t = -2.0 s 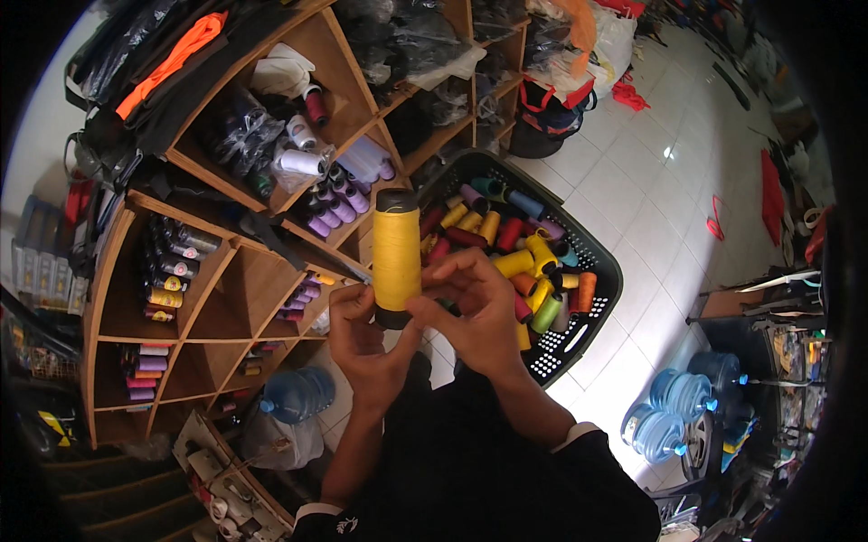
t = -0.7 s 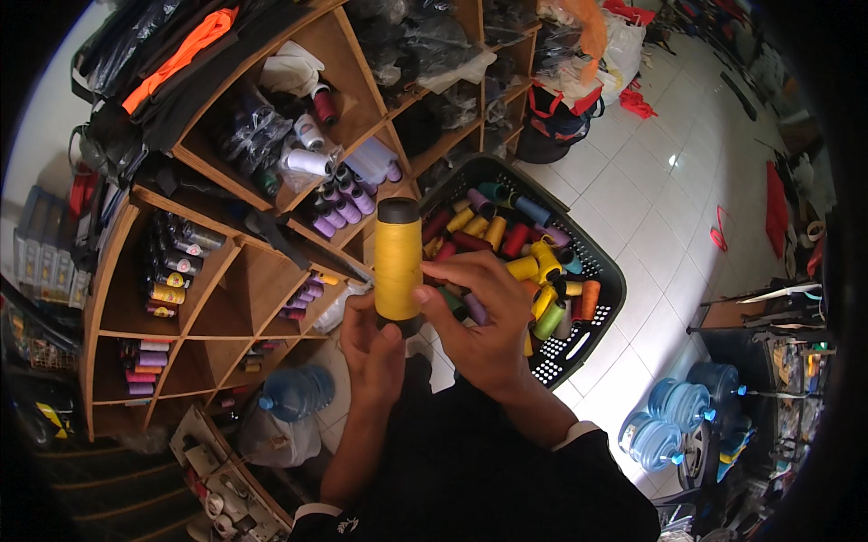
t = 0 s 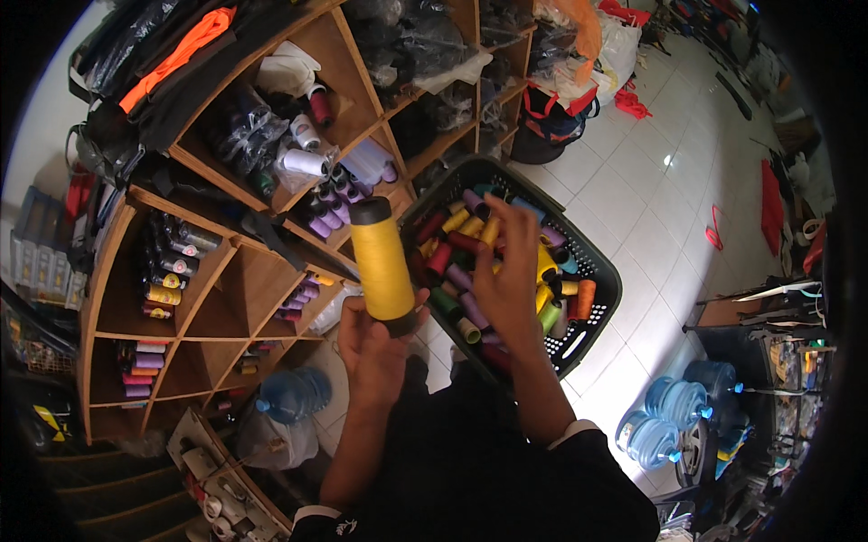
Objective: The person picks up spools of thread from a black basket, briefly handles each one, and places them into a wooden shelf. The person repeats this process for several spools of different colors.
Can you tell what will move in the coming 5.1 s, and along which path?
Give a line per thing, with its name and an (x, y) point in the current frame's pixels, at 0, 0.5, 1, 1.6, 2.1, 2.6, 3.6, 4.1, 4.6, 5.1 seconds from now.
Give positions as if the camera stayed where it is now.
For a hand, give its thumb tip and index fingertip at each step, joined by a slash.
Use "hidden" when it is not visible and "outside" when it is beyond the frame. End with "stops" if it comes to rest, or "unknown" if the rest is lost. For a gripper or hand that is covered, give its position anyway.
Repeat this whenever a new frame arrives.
yellow thread spool: (382, 266) (359, 259) (300, 284) (203, 385) (174, 460) (165, 461) (125, 419) (118, 384) stops
left hand: (375, 327)/(375, 290) (359, 317)/(367, 284) (322, 337)/(308, 330) (217, 436)/(210, 430) (191, 478)/(184, 471) (178, 474)/(169, 468) (135, 424)/(131, 421) (128, 393)/(122, 387) (131, 388)/(126, 384) (133, 395)/(127, 387)
right hand: (474, 239)/(479, 227) (397, 315)/(402, 263) (338, 331)/(329, 284) (231, 407)/(214, 377) (192, 470)/(180, 451) (181, 465)/(167, 452) (128, 431)/(126, 412) (117, 393)/(119, 376) (120, 389)/(121, 376) (129, 384)/(127, 377)

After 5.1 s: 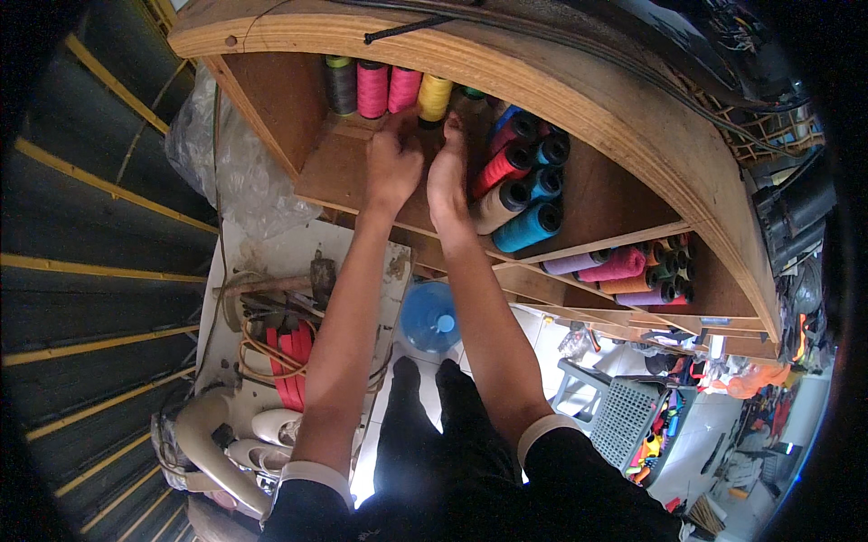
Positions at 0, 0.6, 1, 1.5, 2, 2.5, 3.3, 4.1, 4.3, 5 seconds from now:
orange thread spool: hidden hidden hidden hidden hidden hidden hidden (653, 434) (661, 441) (675, 445)
left hand: (412, 137)/(418, 109) (395, 129)/(399, 112) (388, 132)/(392, 121) (516, 359)/(511, 347) (458, 388)/(448, 389) (510, 404)/(501, 399) (569, 392)/(561, 390) (550, 422)/(543, 423) (603, 419)/(596, 417) (682, 441)/(680, 439)
right hand: (449, 125)/(443, 105) (434, 128)/(442, 105) (431, 139)/(438, 117) (481, 357)/(480, 335) (527, 433)/(525, 433) (557, 482)/(554, 480) (643, 427)/(649, 428) (657, 445)/(655, 442) (662, 455)/(661, 448) (666, 460)/(667, 457)

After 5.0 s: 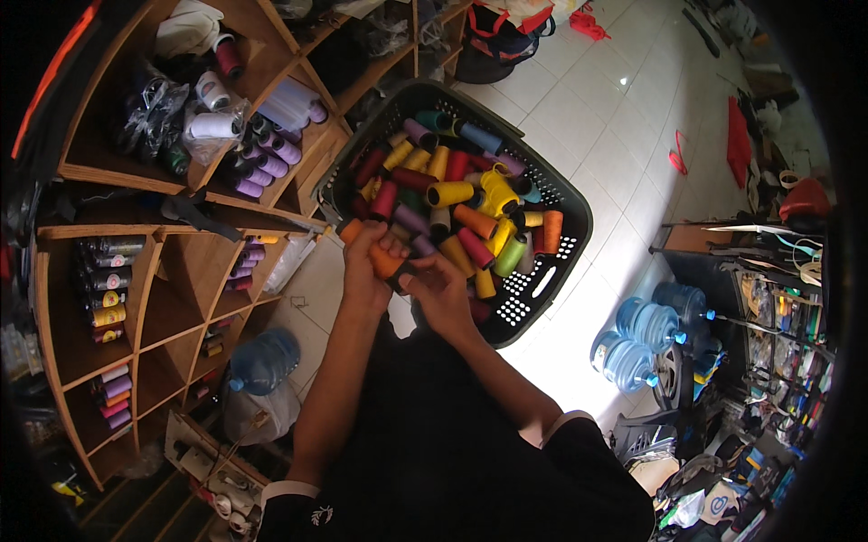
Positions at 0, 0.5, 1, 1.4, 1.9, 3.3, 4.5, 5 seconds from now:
orange thread spool: (374, 252) (382, 244) (334, 253) (297, 290) (297, 271) (273, 269) (259, 261) (191, 353)
left hand: (380, 225)/(377, 228) (365, 237)/(374, 213) (339, 281)/(320, 248) (319, 335)/(305, 292) (305, 328)/(303, 276) (243, 320)/(269, 273) (282, 319)/(249, 325) (235, 386)/(210, 391)
right hand: (402, 282)/(412, 266) (423, 257)/(409, 254) (354, 286)/(350, 249) (310, 285)/(304, 251) (327, 258)/(333, 249) (338, 276)/(332, 238) (288, 249)/(283, 241) (224, 379)/(199, 348)

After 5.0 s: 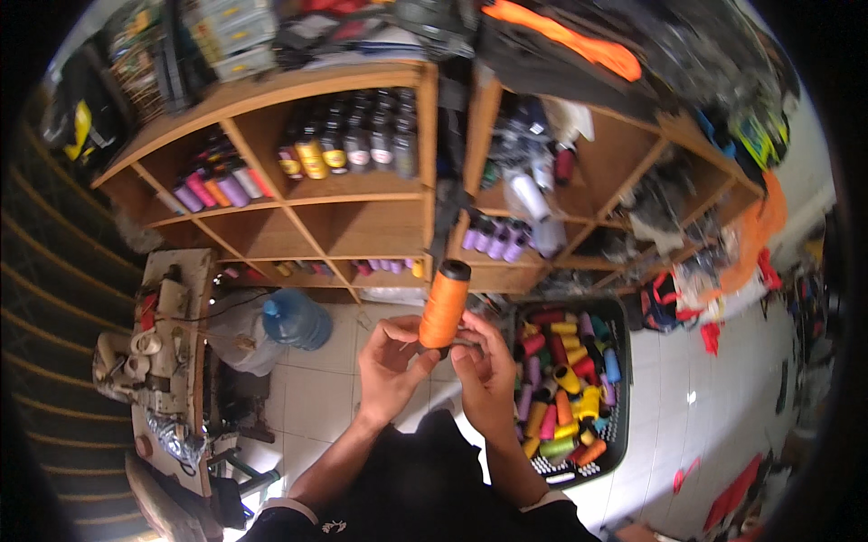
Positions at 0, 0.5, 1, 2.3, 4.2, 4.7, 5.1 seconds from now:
yellow thread spool: hidden (163, 171) (163, 171) (163, 171) (163, 171) (176, 167) (180, 165)
orange thread spool: (443, 306) (229, 342) (160, 317) (161, 157) (151, 167) hidden hidden
left hand: (433, 356)/(414, 338) (246, 369)/(230, 343) (168, 330)/(165, 322) (159, 150)/(163, 141) (155, 180)/(165, 169) (175, 162)/(172, 148) (187, 165)/(179, 155)
right hand: (455, 350)/(462, 314) (253, 367)/(250, 338) (178, 336)/(172, 309) (155, 143)/(164, 133) (141, 175)/(152, 162) (164, 172)/(175, 163) (165, 171)/(178, 161)

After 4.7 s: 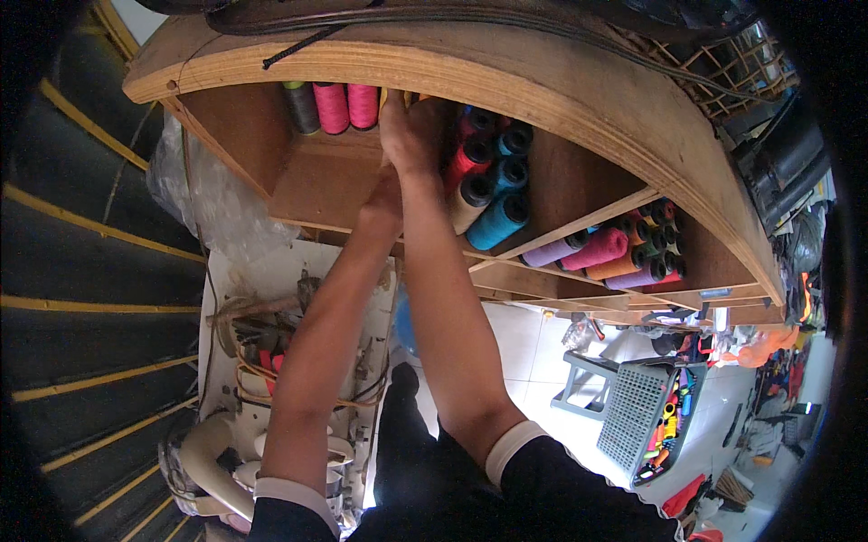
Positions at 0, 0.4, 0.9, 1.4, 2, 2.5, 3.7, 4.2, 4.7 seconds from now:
left hand: (387, 84)/(418, 58) (396, 97)/(400, 73) (407, 126)/(406, 99) (419, 151)/(421, 123) (445, 308)/(440, 306) (575, 404)/(581, 416) (619, 393)/(617, 386) (615, 409)/(610, 407) (591, 429)/(582, 427)
right hand: (362, 99)/(384, 86) (362, 96)/(385, 84) (366, 94)/(388, 86) (372, 104)/(407, 92) (494, 382)/(495, 376) (571, 423)/(584, 403) (640, 456)/(641, 452) (649, 439)/(649, 435) (650, 441)/(652, 438)

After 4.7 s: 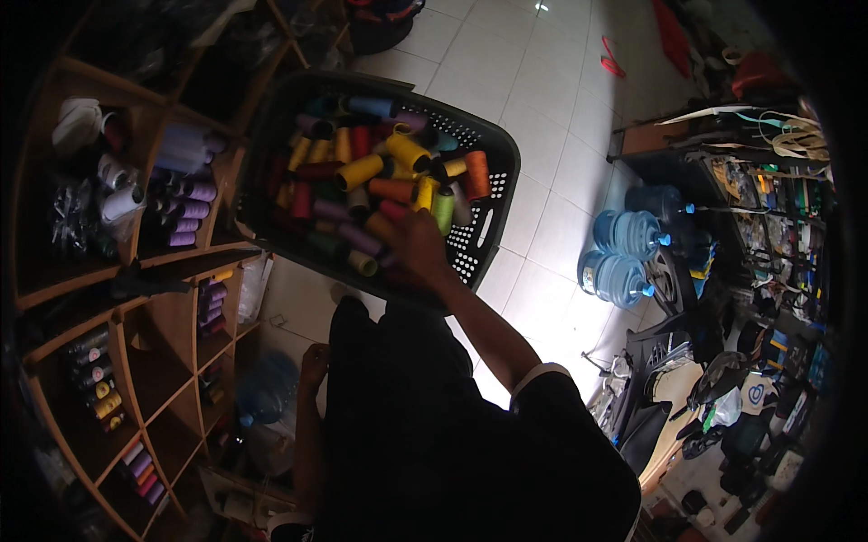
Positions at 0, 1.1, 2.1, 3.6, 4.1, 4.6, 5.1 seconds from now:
golden yellow thread spool: (454, 167) (454, 167) (452, 170) (276, 264) (237, 252) (199, 309) (199, 297)
dark orange thread spool: (476, 173) (457, 187) (383, 212) hidden hidden hidden hidden
left hand: (325, 347)/(327, 349) (327, 365)/(328, 365) (323, 371)/(325, 371) (317, 317)/(277, 321) (288, 321)/(235, 304) (269, 324)/(205, 292) (241, 333)/(210, 282)
right hand: (397, 230)/(400, 214) (429, 186)/(444, 173) (458, 158)/(483, 157) (258, 259)/(258, 223) (262, 294)/(253, 225) (266, 316)/(248, 299) (289, 275)/(294, 263)

